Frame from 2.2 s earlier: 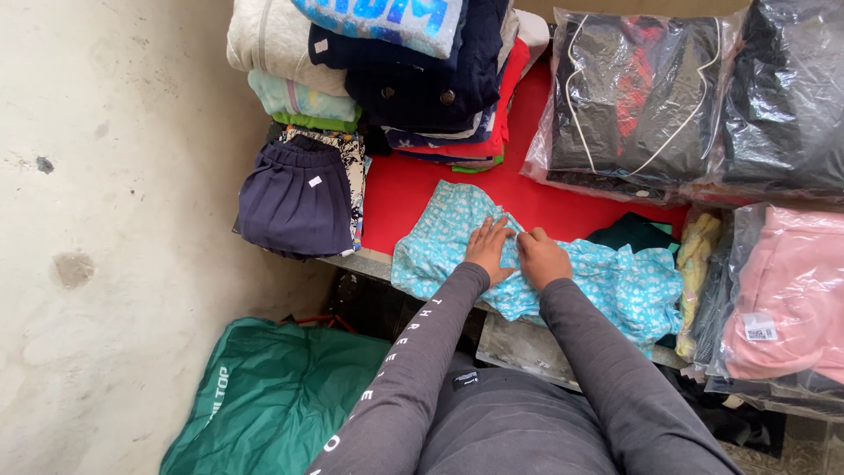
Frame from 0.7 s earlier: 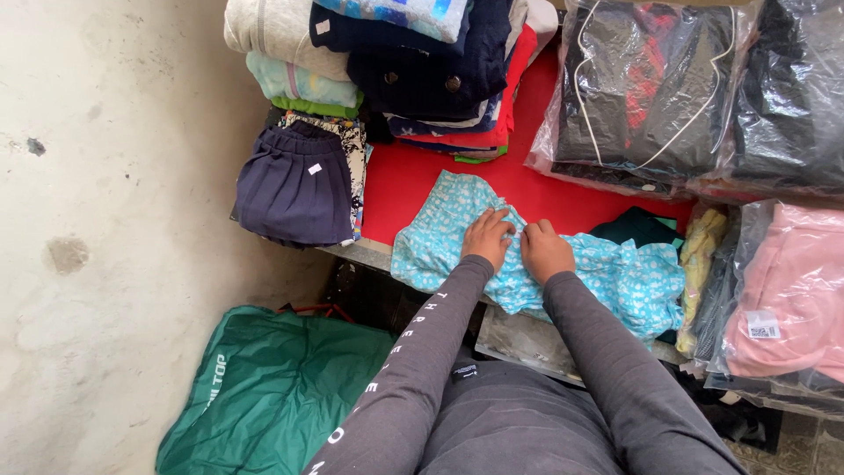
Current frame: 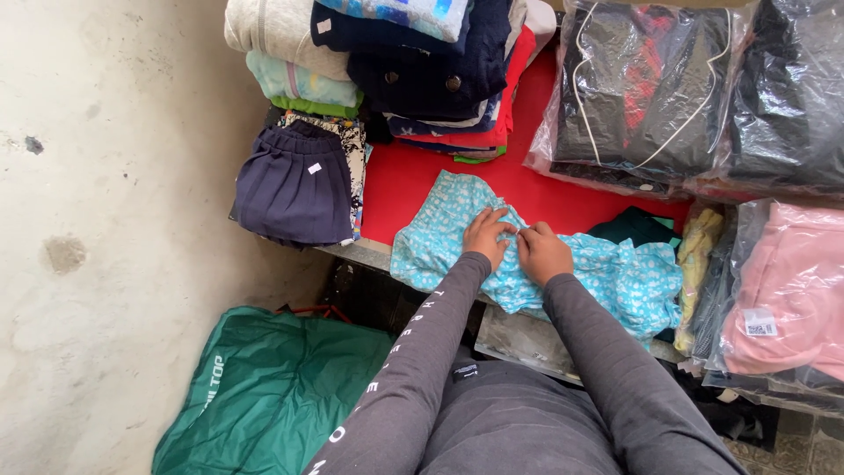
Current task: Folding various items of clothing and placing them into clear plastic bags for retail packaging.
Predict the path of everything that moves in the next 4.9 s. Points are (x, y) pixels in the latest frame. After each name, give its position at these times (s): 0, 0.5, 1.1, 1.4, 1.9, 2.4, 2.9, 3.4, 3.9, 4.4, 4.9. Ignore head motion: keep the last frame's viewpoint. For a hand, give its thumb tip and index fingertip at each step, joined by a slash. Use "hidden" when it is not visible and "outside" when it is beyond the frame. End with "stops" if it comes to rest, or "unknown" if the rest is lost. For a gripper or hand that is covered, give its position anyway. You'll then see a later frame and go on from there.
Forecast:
light blue patterned pants: (520, 268) (521, 267) (524, 265) (535, 257) (535, 257) (535, 257) (533, 251) (521, 245) (516, 235) stops
left hand: (508, 241)/(513, 234) (507, 239)/(515, 233) (504, 245)/(515, 227) (503, 234)/(509, 211) (513, 224)/(502, 198) (483, 249)/(474, 228) (483, 289)/(476, 285) (459, 217)/(458, 208) (460, 213)/(448, 187) (472, 268)/(448, 273) (450, 296)/(448, 296)
right hand: (518, 237)/(520, 234) (517, 238)/(518, 235) (529, 230)/(530, 227) (570, 277)/(570, 274) (673, 365)/(678, 363) (673, 374)/(673, 372) (619, 269)/(637, 246) (655, 230)/(667, 211) (637, 239)/(645, 223) (641, 274)/(648, 263) (622, 323)/(617, 306)

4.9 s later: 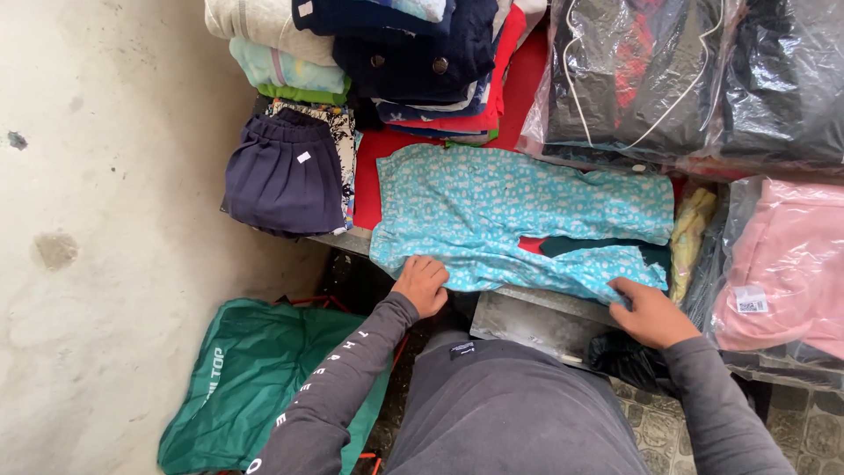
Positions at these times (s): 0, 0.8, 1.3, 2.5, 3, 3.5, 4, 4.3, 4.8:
left hand: (443, 283)/(440, 283) (531, 269)/(527, 263) (531, 264)/(534, 264) (533, 271)/(548, 261) (536, 281)/(543, 263) (521, 272)/(525, 258) (477, 284)/(474, 285) (463, 276)/(469, 275) (471, 301)/(460, 292)
right hand: (613, 305)/(608, 288) (543, 274)/(543, 269) (542, 271)/(543, 266) (565, 266)/(556, 255) (598, 284)/(597, 285) (687, 350)/(696, 350) (591, 346)/(605, 337) (626, 312)/(619, 301) (601, 283)/(616, 274)

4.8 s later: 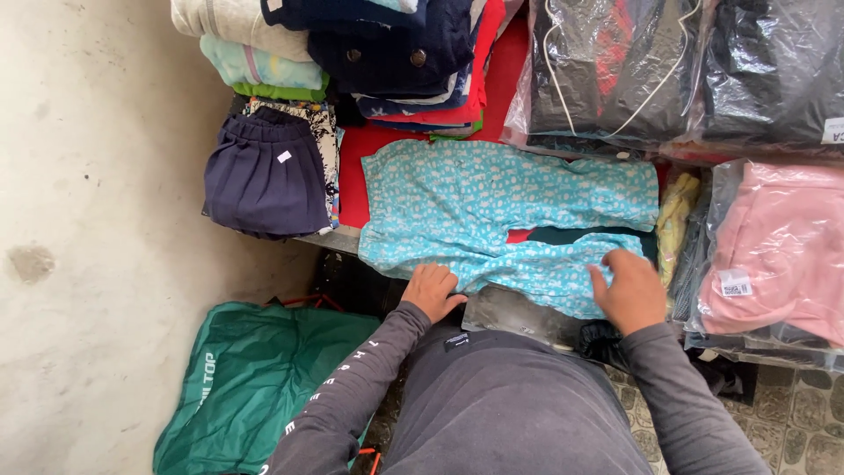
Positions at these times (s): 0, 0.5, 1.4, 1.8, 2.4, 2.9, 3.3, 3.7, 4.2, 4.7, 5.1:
left hand: (462, 296)/(450, 288) (410, 273)/(418, 267) (397, 202)/(394, 198) (391, 190)/(390, 191) (379, 183)/(369, 195) (436, 203)/(428, 184) (435, 237)/(426, 206) (475, 262)/(473, 246) (476, 286)/(476, 259) (468, 251)/(471, 242) (467, 231)/(470, 228)
right hand: (589, 272)/(604, 263) (625, 284)/(617, 280) (627, 217)/(637, 196) (599, 196)/(598, 180) (677, 232)/(711, 247) (600, 238)/(609, 228) (590, 253)/(603, 236) (610, 221)/(620, 210) (636, 201)/(650, 193) (547, 281)/(556, 259) (555, 263)/(555, 252)

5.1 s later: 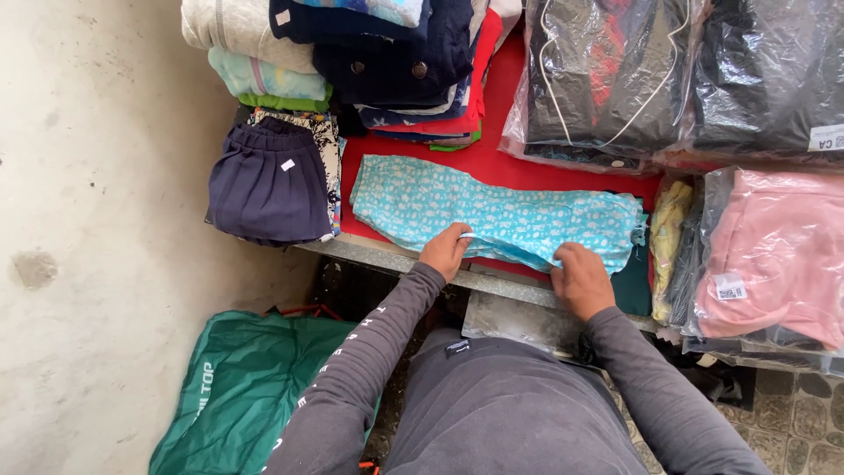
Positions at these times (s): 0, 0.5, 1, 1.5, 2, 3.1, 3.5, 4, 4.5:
light blue patterned pants: (497, 219) (497, 222) (497, 226) (496, 227) (502, 229) (492, 238) (485, 237) (553, 239) (509, 234)
left hand: (467, 236)/(469, 233) (481, 277)/(471, 252) (466, 252)/(462, 244) (466, 248)/(462, 237) (472, 248)/(469, 245) (461, 227)/(446, 211) (430, 231)/(409, 224) (522, 209)/(523, 189) (480, 235)/(456, 232)
right hand: (554, 267)/(554, 256) (577, 267)/(571, 259) (587, 258)/(609, 254) (604, 254)/(628, 257) (618, 251)/(636, 254) (548, 252)/(585, 245) (542, 251)/(567, 230) (641, 250)/(600, 253) (551, 226)/(570, 209)

